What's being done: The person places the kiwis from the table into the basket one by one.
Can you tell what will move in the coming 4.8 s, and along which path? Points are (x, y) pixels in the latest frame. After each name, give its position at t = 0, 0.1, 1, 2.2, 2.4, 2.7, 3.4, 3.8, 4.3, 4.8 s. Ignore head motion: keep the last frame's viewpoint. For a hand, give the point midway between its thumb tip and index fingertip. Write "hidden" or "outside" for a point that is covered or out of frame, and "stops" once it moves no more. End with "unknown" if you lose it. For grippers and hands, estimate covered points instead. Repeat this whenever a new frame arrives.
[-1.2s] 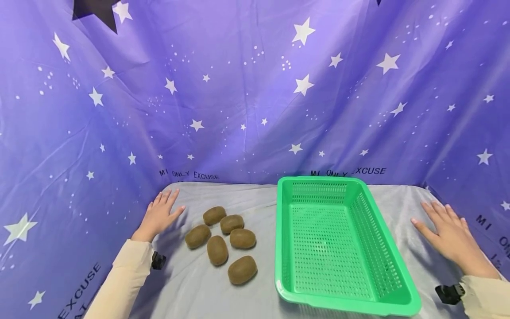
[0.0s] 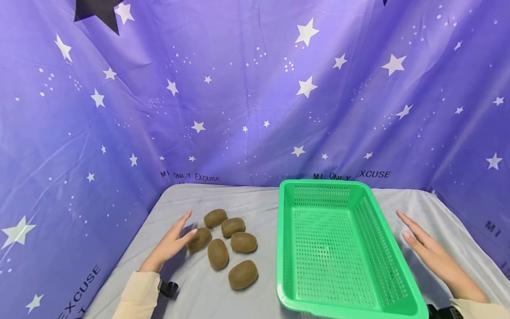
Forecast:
brown kiwi: (200, 239) (200, 239) (200, 239) (198, 236) (195, 234) (193, 232) (211, 228) (225, 225) (238, 222) (253, 224)
left hand: (195, 221) (196, 223) (204, 234) (204, 234) (201, 232) (200, 230) (220, 227) (233, 223) (246, 220) (261, 222)
right hand: (410, 223) (409, 223) (395, 228) stops

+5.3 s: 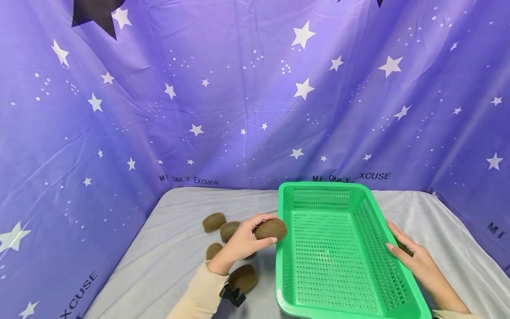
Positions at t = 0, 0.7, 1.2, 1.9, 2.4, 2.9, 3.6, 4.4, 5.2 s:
brown kiwi: (271, 230) (293, 234) (298, 237) (375, 295) stops
left hand: (281, 229) (304, 233) (310, 237) (307, 239) (303, 238) (293, 236) (264, 231) (243, 234) (227, 240)

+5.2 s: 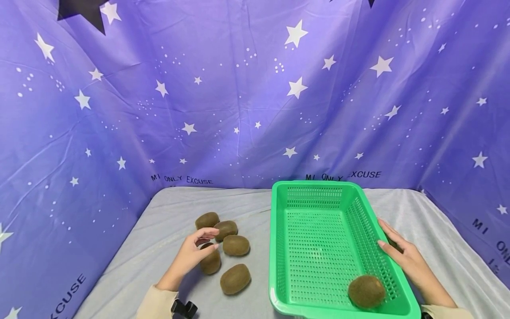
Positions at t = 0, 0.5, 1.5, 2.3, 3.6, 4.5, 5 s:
brown kiwi: (210, 261) (210, 261) (210, 258) (210, 259) (220, 244) (240, 240) (253, 236)
left hand: (220, 240) (217, 245) (219, 254) (219, 256) (228, 242) (250, 235) (263, 232)

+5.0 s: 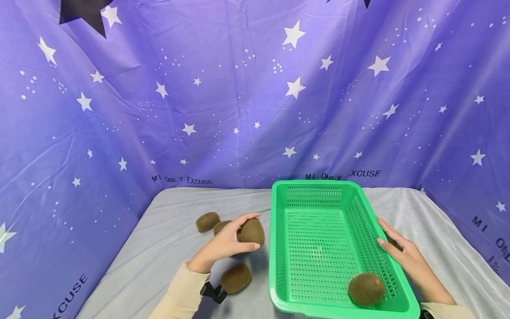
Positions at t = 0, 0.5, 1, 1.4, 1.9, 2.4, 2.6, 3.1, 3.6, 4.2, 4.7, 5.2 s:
brown kiwi: (252, 234) (269, 232) (282, 237) (287, 240) (328, 270) stops
left hand: (263, 230) (279, 229) (294, 234) (300, 239) (298, 241) (294, 239) (287, 238) (272, 241) (263, 249) (251, 257) (243, 261) (242, 271)

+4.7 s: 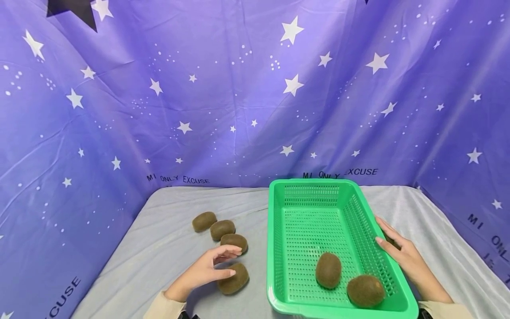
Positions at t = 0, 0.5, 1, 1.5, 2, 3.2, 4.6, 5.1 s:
brown kiwi: (233, 279) (233, 279) (233, 279) (234, 280) (234, 280) (239, 256) (269, 238) (281, 235)
left hand: (240, 262) (240, 271) (242, 277) (242, 278) (243, 278) (245, 255) (278, 236) (290, 234)

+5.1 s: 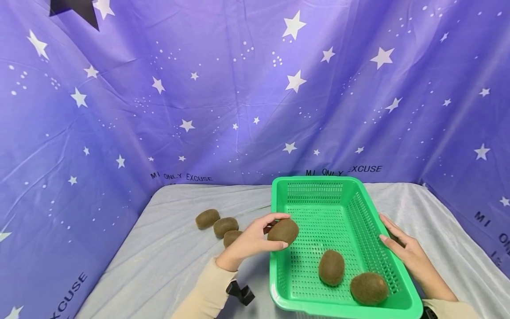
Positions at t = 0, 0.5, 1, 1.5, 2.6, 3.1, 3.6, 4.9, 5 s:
brown kiwi: (283, 233) (289, 234) (290, 235) (293, 243) (306, 267) stops
left hand: (293, 232) (301, 233) (301, 236) (301, 235) (273, 229) (254, 229) (243, 232) (240, 240) (241, 242)

